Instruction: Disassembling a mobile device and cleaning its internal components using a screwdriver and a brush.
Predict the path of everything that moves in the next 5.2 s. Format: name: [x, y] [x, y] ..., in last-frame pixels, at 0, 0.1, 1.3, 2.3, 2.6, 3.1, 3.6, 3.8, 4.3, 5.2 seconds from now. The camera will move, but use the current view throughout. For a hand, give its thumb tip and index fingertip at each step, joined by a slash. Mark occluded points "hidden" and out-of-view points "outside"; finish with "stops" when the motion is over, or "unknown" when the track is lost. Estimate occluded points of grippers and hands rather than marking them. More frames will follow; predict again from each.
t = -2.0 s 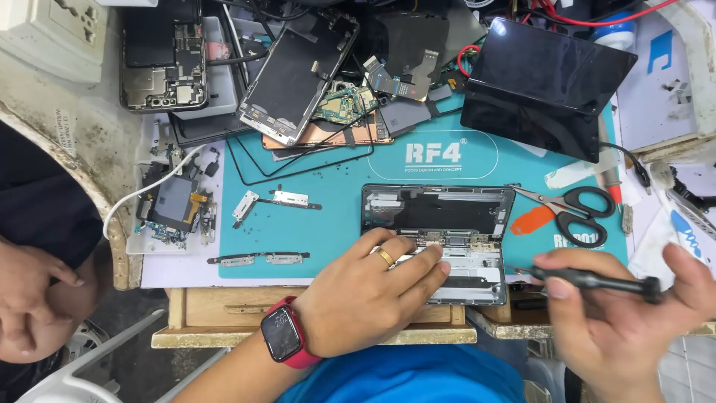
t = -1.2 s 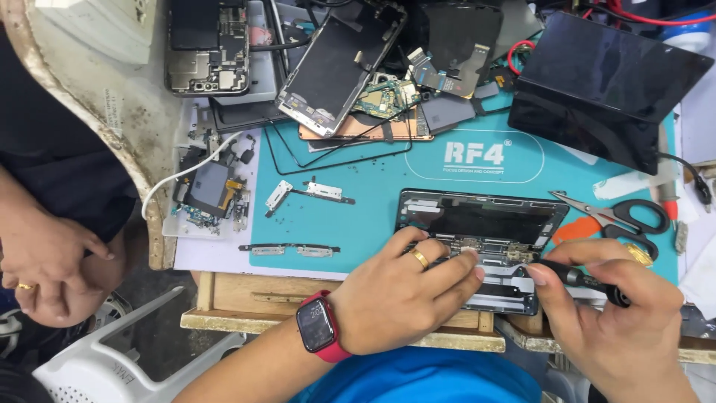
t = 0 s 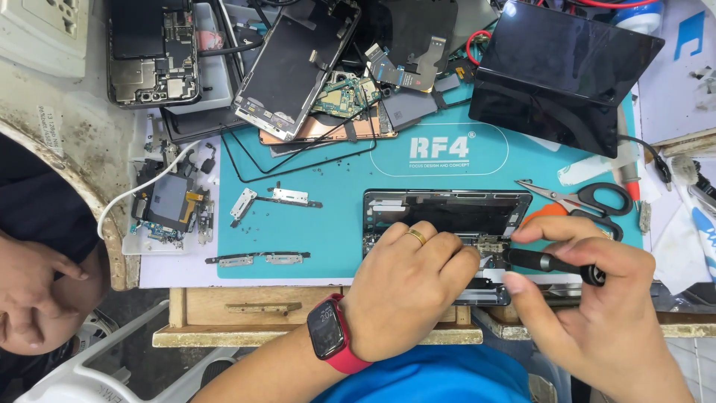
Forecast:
black precision screwdriver: [545, 262] [547, 260] [537, 263] [550, 259] [556, 259] [558, 261] [581, 257] [572, 258] [531, 280] [566, 257]
left hand: [459, 255]/[465, 258] [456, 254]/[464, 258] [454, 267]/[447, 277] [458, 262]/[455, 275] [458, 256]/[447, 277] [461, 261]/[460, 271] [453, 253]/[458, 265] [457, 262]/[455, 270] [462, 266]/[456, 273] [458, 252]/[463, 264]
right hand: [514, 278]/[571, 255] [529, 270]/[575, 254] [505, 270]/[554, 269] [545, 281]/[572, 259] [530, 276]/[583, 254] [530, 273]/[587, 255] [562, 265]/[617, 249] [555, 265]/[601, 252] [515, 282]/[539, 311] [542, 267]/[595, 250]

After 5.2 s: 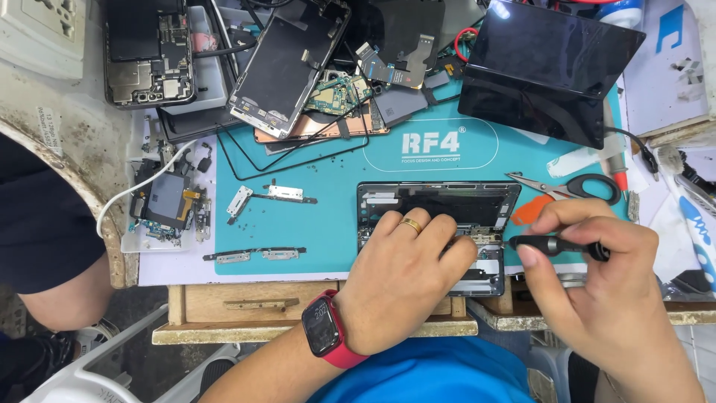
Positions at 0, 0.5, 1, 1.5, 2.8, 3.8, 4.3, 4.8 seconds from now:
black precision screwdriver: [554, 245] [567, 251] [568, 248] [546, 254] [562, 248] [614, 227] [620, 224] [617, 231]
left hand: [449, 244]/[454, 256] [464, 245]/[473, 251] [445, 248]/[437, 266] [431, 254]/[429, 265] [465, 249]/[457, 250] [317, 174]/[325, 181] [298, 172]/[329, 164] [401, 291]/[416, 268]
right hand: [531, 257]/[580, 237] [543, 264]/[598, 250] [548, 254]/[595, 243] [514, 248]/[561, 267] [533, 265]/[592, 241] [617, 232]/[610, 213] [624, 225]/[609, 207] [600, 226]/[595, 216]

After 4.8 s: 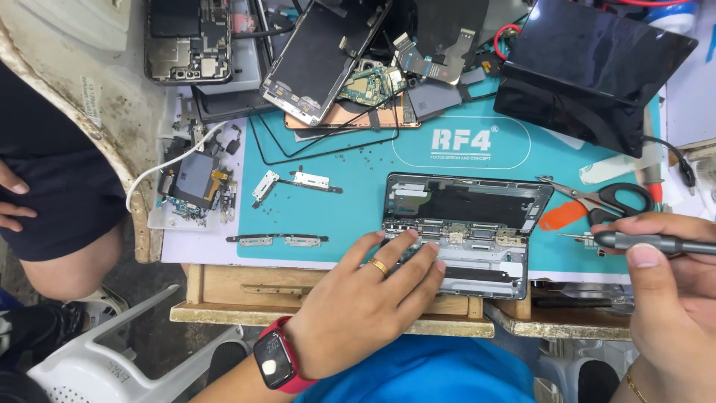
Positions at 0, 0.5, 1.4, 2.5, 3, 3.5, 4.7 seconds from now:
black precision screwdriver: [651, 243] [632, 253] [549, 245] [560, 241] [575, 240] [582, 237] [569, 242]
left hand: [423, 288]/[440, 266] [453, 302]/[453, 289] [436, 366]/[445, 243] [464, 228]/[481, 239] [472, 231]/[491, 236] [466, 230]/[479, 242] [495, 228]/[493, 218]
right hand: [634, 237]/[628, 226] [605, 261]/[676, 244] [523, 248]/[568, 264] [556, 256]/[582, 237] [559, 253]/[606, 240] [560, 248]/[615, 232] [544, 250]/[594, 229]

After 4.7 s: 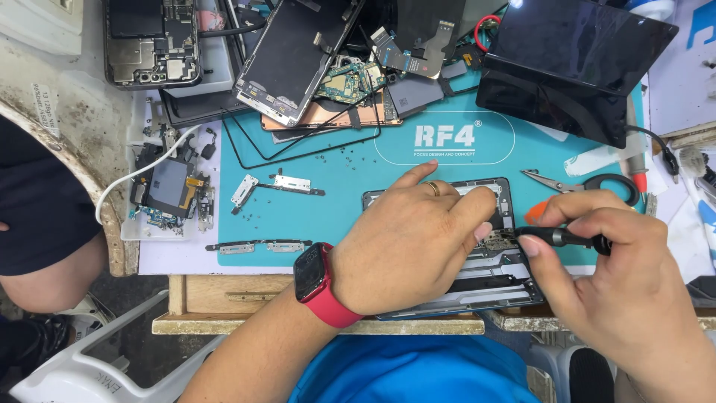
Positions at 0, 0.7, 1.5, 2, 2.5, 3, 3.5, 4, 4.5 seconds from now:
black precision screwdriver: [556, 236] [574, 226] [583, 225] [599, 224] [524, 228] [516, 219] [507, 230] [535, 217] [677, 390]
left hand: [481, 226]/[479, 215] [459, 224]/[472, 231] [468, 227]/[452, 239] stops
right hand: [532, 244]/[581, 222] [549, 239]/[616, 217] [567, 229]/[627, 217] [588, 229]/[650, 201] [515, 244]/[523, 228] [517, 234]/[534, 224] [508, 246]/[530, 236] [539, 233]/[548, 222] [621, 390]/[609, 399]

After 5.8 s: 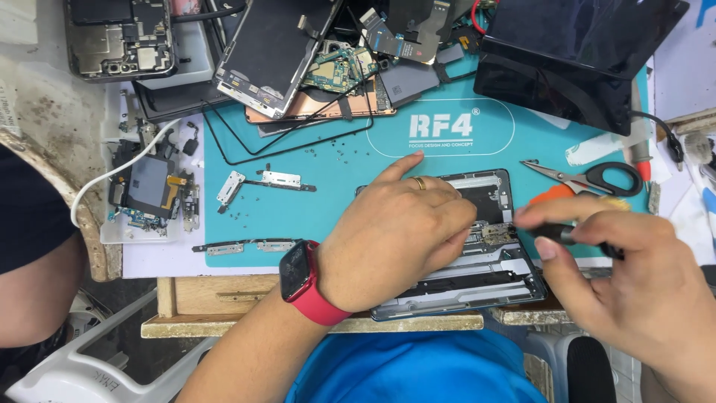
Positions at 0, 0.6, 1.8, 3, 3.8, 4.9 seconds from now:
black precision screwdriver: [563, 234] [580, 224] [582, 222] [572, 227] [576, 232] [581, 236]
left hand: [464, 227]/[446, 239] [483, 223]/[458, 225] [475, 223]/[458, 234] stops
right hand: [543, 239]/[588, 253] [548, 229]/[618, 207] [557, 228]/[622, 211] [540, 242]/[598, 212] [548, 241]/[609, 226] [549, 245]/[620, 230]

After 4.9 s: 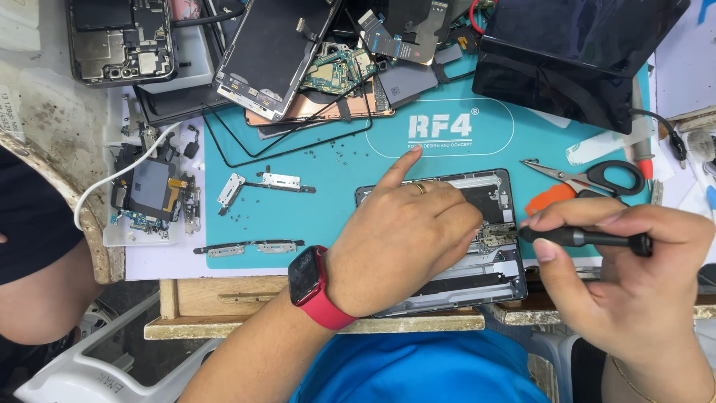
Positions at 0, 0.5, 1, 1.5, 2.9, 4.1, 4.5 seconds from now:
black precision screwdriver: [578, 237] [548, 231] [552, 229] [552, 232] [558, 241] [526, 252] [536, 262]
left hand: [472, 222]/[459, 233] [459, 232]/[459, 247] [458, 233]/[459, 248] [458, 231]/[459, 247] [458, 225]/[460, 241] [458, 238]/[454, 243] [452, 232]/[456, 245]
right hand: [547, 246]/[617, 231] [510, 234]/[565, 243] [516, 241]/[577, 220] [521, 242]/[574, 222] [535, 251]/[589, 229] [489, 272]/[531, 266] [515, 265]/[562, 293]

